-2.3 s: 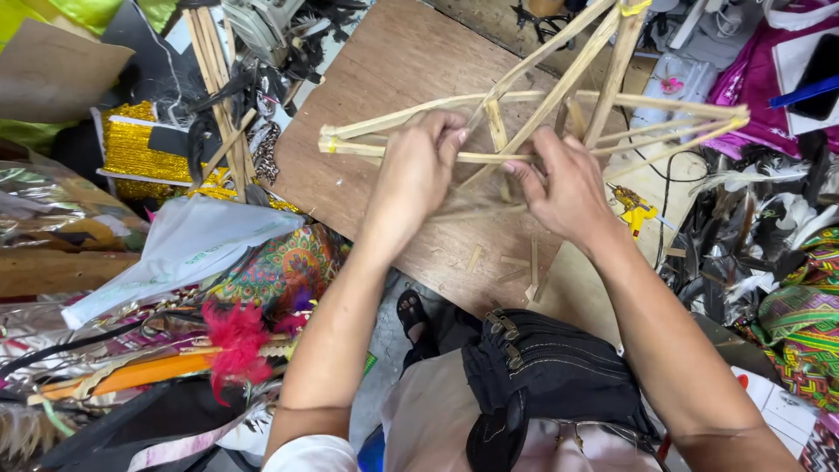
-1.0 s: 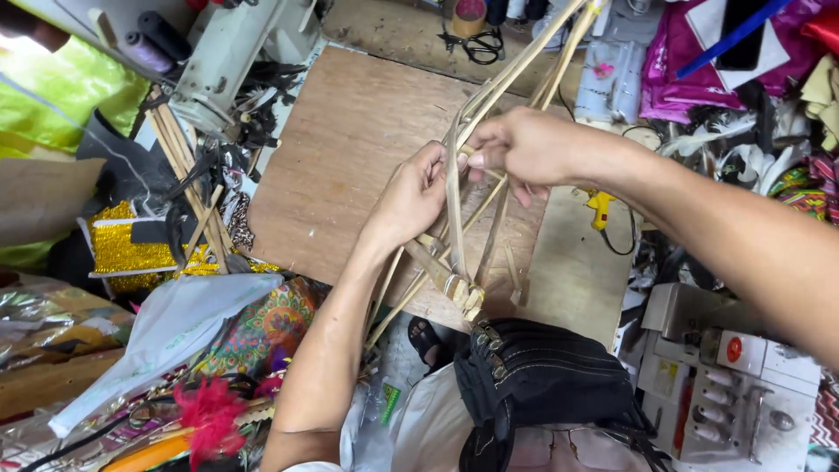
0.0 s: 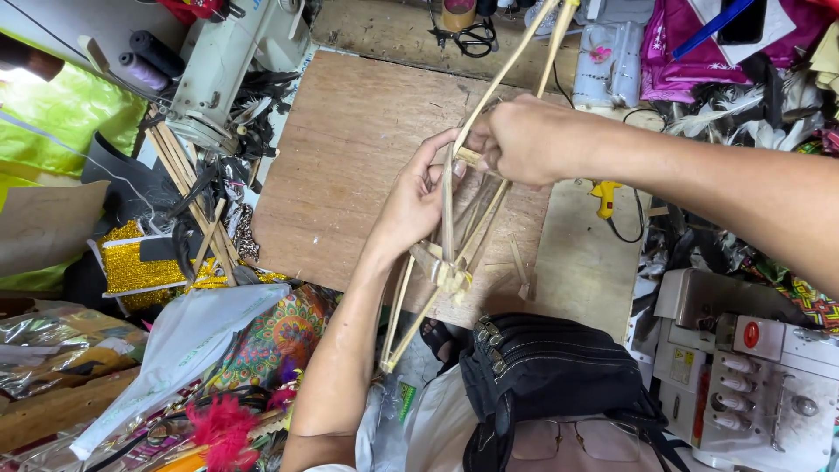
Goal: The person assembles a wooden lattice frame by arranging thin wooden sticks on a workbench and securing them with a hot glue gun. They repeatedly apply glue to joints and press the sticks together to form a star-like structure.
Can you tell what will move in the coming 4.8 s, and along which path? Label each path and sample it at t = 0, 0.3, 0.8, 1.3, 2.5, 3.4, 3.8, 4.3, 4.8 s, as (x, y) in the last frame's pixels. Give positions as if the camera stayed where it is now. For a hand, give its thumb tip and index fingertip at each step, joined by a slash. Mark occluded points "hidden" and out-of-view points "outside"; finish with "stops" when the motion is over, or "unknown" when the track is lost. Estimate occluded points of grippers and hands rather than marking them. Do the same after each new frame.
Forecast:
bamboo star frame: (469, 190) (469, 191) (435, 170) (449, 116) (420, 176) (412, 179) (440, 163) (439, 156) (435, 156)
yellow hot glue gun: (604, 194) (604, 194) (604, 194) (604, 194) (606, 180) (595, 134) (580, 156) (587, 171) (591, 169)
left hand: (462, 169)/(460, 133) (460, 171)/(459, 131) (449, 141)/(434, 88) (346, 84)/(380, 101) (414, 168)/(423, 160) (433, 144)/(437, 155) (455, 173)/(459, 167) (482, 185)/(477, 171) (487, 189)/(482, 171)
right hand: (483, 157)/(488, 160) (476, 179)/(480, 163) (530, 131)/(519, 107) (496, 123)/(500, 127) (601, 206)/(614, 195) (588, 137)/(588, 124) (565, 163)/(578, 152) (576, 179)/(596, 167) (579, 181)/(601, 170)

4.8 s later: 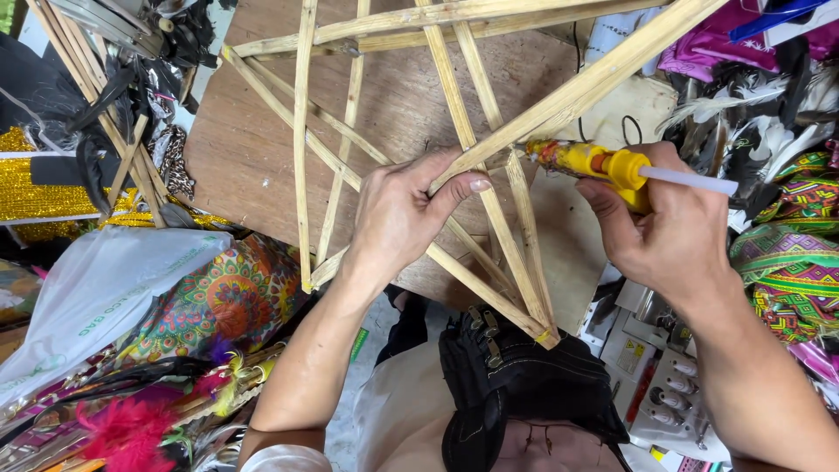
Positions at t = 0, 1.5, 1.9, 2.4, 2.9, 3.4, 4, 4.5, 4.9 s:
bamboo star frame: (419, 125) (430, 88) (420, 85) (463, 141) (490, 147) (499, 147) (485, 130) (515, 108) (444, 130)
yellow hot glue gun: (600, 165) (699, 204) (727, 190) (642, 155) (646, 108) (654, 112) (656, 127) (764, 207) (726, 199)
left hand: (479, 181)/(476, 153) (531, 252)/(509, 196) (483, 120)/(493, 105) (490, 8)/(500, 53) outside/(515, 33) outside/(535, 30) (471, 38)/(489, 55) (547, 50)/(544, 53) (455, 78)/(452, 80)
right hand: (588, 185)/(616, 174) (684, 230)/(694, 242) (690, 206)/(705, 203) (613, 158)/(621, 143) (605, 109)/(618, 99) (614, 113)/(632, 99) (641, 138)/(645, 135) (749, 214)/(733, 225) (688, 208)/(700, 215)

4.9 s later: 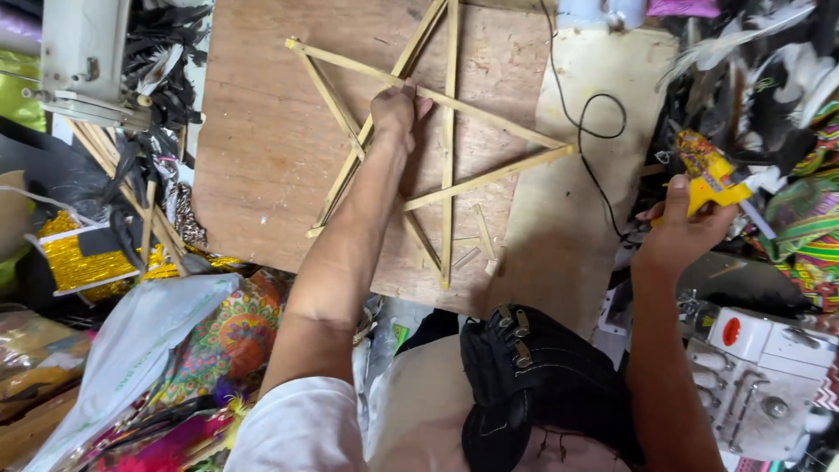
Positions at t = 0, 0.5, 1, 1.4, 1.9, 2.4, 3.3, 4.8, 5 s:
bamboo star frame: (413, 138) (416, 139) (396, 136) (398, 110) (420, 122) (402, 123) (401, 119) (400, 141) (404, 148)
yellow hot glue gun: (708, 174) (693, 155) (646, 163) (423, 133) (385, 147) (386, 152) (386, 150) (535, 157) (584, 135)
left hand: (411, 83)/(410, 85) (397, 89)/(388, 62) (350, 100)/(349, 92) (323, 112)/(306, 89) (335, 181)/(305, 159) (347, 192)/(316, 173) (350, 191)/(318, 173) (352, 153)/(339, 149) (351, 153)/(342, 151)
right hand: (685, 180)/(702, 186) (677, 166)/(698, 165) (637, 174)/(648, 171) (417, 159)/(432, 146) (383, 167)/(398, 166) (386, 168)/(393, 179) (381, 170)/(392, 180) (522, 172)/(545, 168) (575, 152)/(598, 146)

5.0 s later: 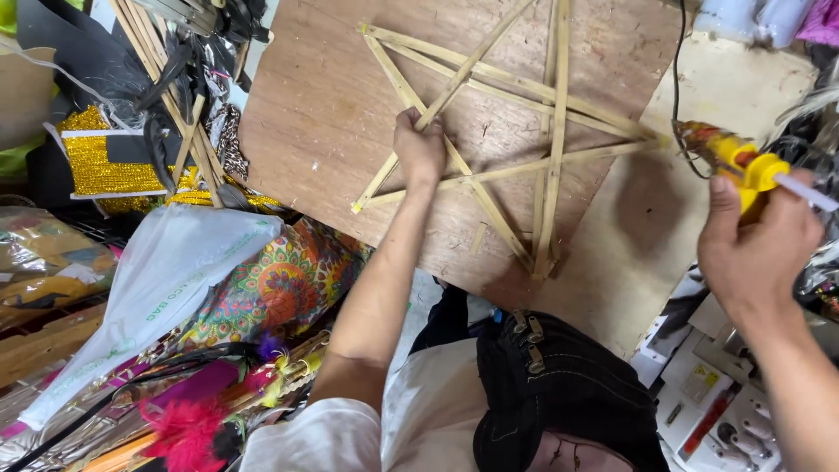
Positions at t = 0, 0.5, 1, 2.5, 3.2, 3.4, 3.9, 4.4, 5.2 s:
bamboo star frame: (492, 125) (489, 129) (493, 58) (533, 90) (529, 88) (532, 88) (563, 63) (553, 89) (635, 172)
yellow hot glue gun: (737, 160) (767, 172) outside (631, 171) (641, 171) (644, 165) (713, 211) (698, 212) (652, 210)
left hand: (433, 117)/(422, 113) (404, 151)/(407, 151) (426, 86)/(425, 103) (550, 131)/(555, 148) (553, 132)/(559, 150) (556, 134)/(560, 154) (502, 133)/(505, 133) (477, 147)/(471, 168) (484, 102)/(477, 150)
right hand: (724, 177)/(746, 175) (756, 188)/(777, 185) outside (620, 184)/(646, 172) (625, 191)/(646, 177) (631, 184)/(653, 173) (714, 215)/(712, 213) (703, 223)/(697, 212) (675, 222)/(652, 224)

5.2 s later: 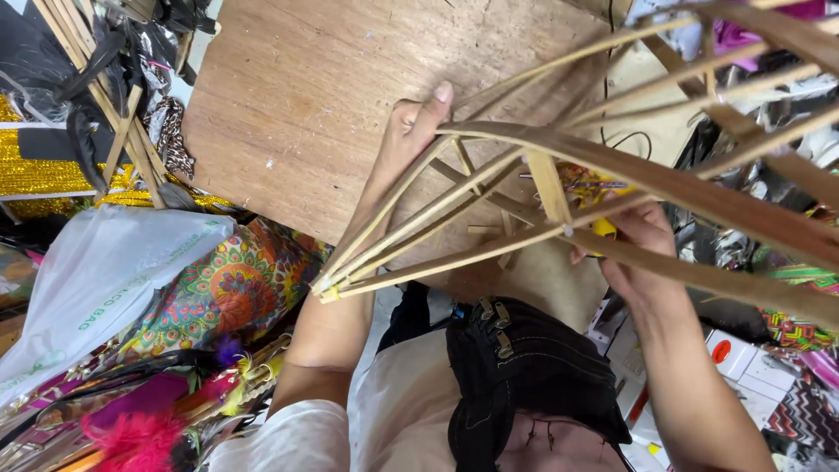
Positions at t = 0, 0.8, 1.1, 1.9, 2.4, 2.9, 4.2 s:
bamboo star frame: (577, 164) (479, 119) (474, 105) (504, 115) (528, 123) (540, 116) (542, 110)
yellow hot glue gun: (593, 197) (624, 265) (646, 253) (504, 130) (492, 119) (495, 104) (498, 113)
left hand: (441, 98)/(435, 145) (415, 111)/(386, 141) (377, 119)/(364, 132) (408, 184)/(413, 176) (425, 185)/(435, 192) (435, 183)/(446, 191) (437, 182)/(447, 189)
right hand: (612, 207)/(594, 209) (620, 259)/(620, 262) (641, 250)/(638, 253) (498, 152)/(506, 150) (494, 145)/(503, 129) (493, 125)/(505, 116) (519, 150)/(512, 162)

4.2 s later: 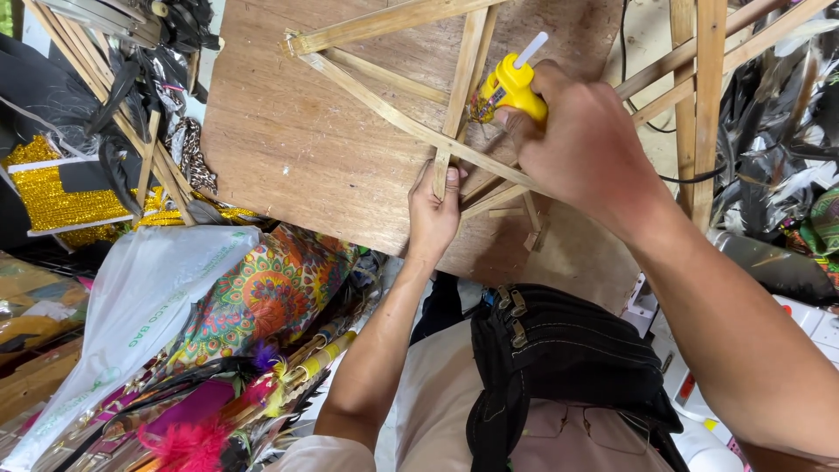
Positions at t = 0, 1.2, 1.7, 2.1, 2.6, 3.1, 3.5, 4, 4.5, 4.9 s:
bamboo star frame: (557, 79) (557, 78) (564, 84) (602, 89) (577, 78) (589, 68) (598, 63) (595, 59) (598, 56) (546, 17)
yellow hot glue gun: (509, 89) (534, 68) (670, 141) (689, 170) (649, 135) (620, 101) (618, 103) (631, 92) (627, 91) (686, 98)
left hand: (453, 169)/(464, 175) (450, 174)/(443, 147) (474, 166)/(439, 132) (475, 152)/(453, 128) (493, 173)/(445, 125) (493, 174)/(456, 125) (502, 176)/(460, 125) (502, 168)/(456, 121) (502, 166)/(461, 124) (485, 158)/(439, 106)
right hand: (535, 126)/(528, 140) (525, 97)/(535, 109) (658, 158)/(663, 167) (694, 199)/(678, 192) (633, 160)/(639, 151) (615, 120)/(625, 124) (610, 121)/(615, 107) (623, 121)/(630, 99) (617, 106)/(626, 130) (678, 139)/(699, 122)

